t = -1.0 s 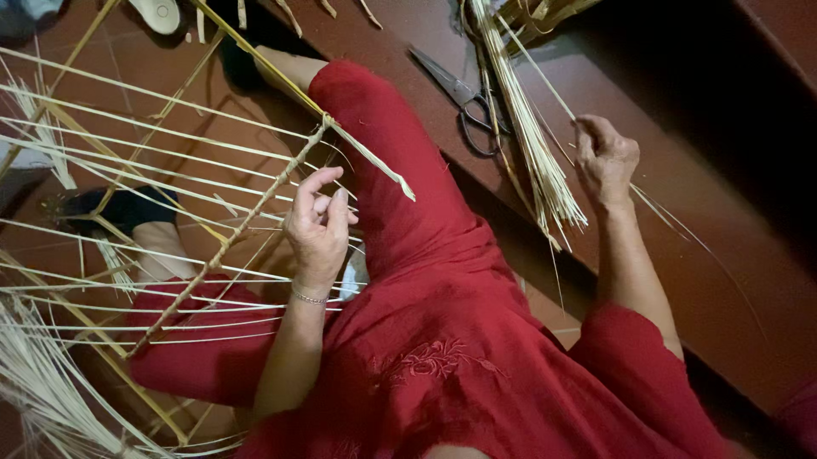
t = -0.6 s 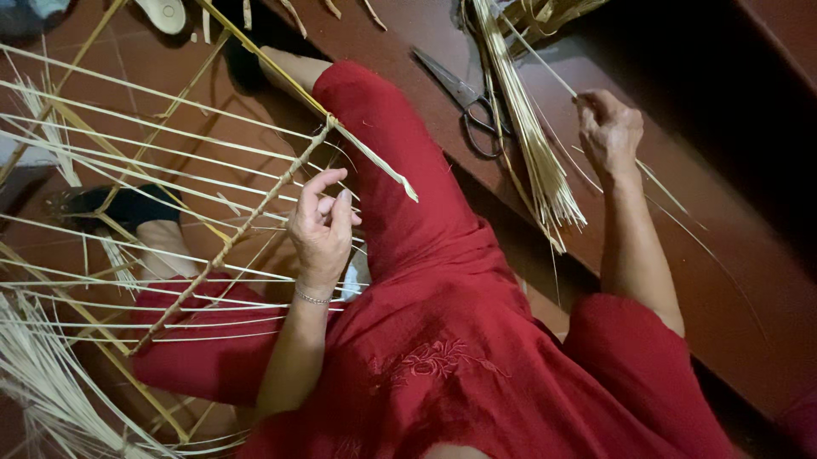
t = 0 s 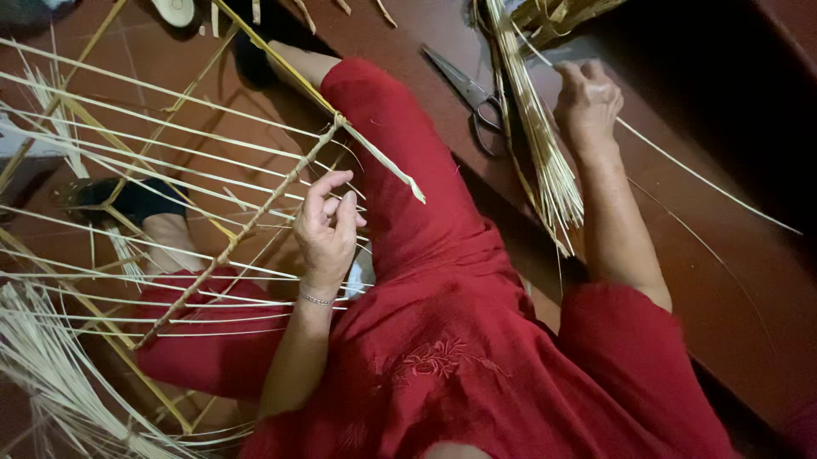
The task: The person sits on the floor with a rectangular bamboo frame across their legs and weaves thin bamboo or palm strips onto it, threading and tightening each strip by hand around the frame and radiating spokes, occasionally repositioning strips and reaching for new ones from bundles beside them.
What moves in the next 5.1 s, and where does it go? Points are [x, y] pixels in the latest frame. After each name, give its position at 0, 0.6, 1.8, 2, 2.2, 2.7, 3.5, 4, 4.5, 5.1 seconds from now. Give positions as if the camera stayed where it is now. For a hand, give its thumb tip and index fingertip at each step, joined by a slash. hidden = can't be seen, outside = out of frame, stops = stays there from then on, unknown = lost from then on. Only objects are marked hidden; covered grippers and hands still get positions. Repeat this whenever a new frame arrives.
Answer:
long thin pale bamboo strip: [632, 130] [546, 114] hidden hidden hidden hidden hidden hidden hidden hidden
very fine curved bamboo strip: [696, 236] [696, 236] [721, 261] [698, 259] [662, 256] hidden hidden hidden hidden hidden
left hand: [353, 195]/[346, 174] [352, 196]/[346, 177] [315, 205]/[309, 189] [315, 207]/[311, 191] [312, 205]/[307, 189] [299, 196]/[296, 182] [303, 190]/[302, 178] stops
right hand: [572, 68]/[554, 60] [521, 25]/[513, 4] [603, 170]/[612, 168] [610, 163]/[619, 163] [605, 141]/[609, 137] [508, 23]/[506, 15] outside [510, 76]/[509, 48] [533, 110]/[536, 110] [524, 84]/[532, 86]

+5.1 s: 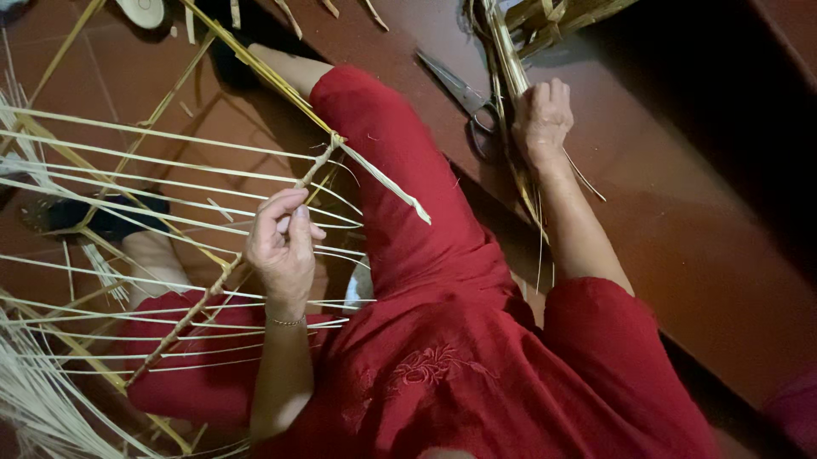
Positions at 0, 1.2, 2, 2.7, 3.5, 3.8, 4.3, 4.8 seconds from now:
rectangular bamboo frame with spokes: [162, 217] [160, 217] [148, 210] [148, 210] [165, 153] [179, 148] [173, 161] [156, 172]
wide flat tan palm strip: hidden [533, 10] [324, 157] [312, 169] [323, 28] outside [292, 3] [257, 43]
left hand: [301, 209]/[299, 197] [305, 206]/[302, 192] [345, 212]/[342, 187] [347, 230]/[346, 224] [68, 280]/[92, 282] [76, 260]/[50, 264] [126, 262]/[45, 289] [64, 232]/outside
right hand: [519, 87]/[528, 90] [520, 46]/[521, 40] [404, 189]/[384, 182] [362, 222]/[336, 192] outside [357, 10]/[357, 11] [320, 33]/[322, 38] [276, 104]/[265, 71]

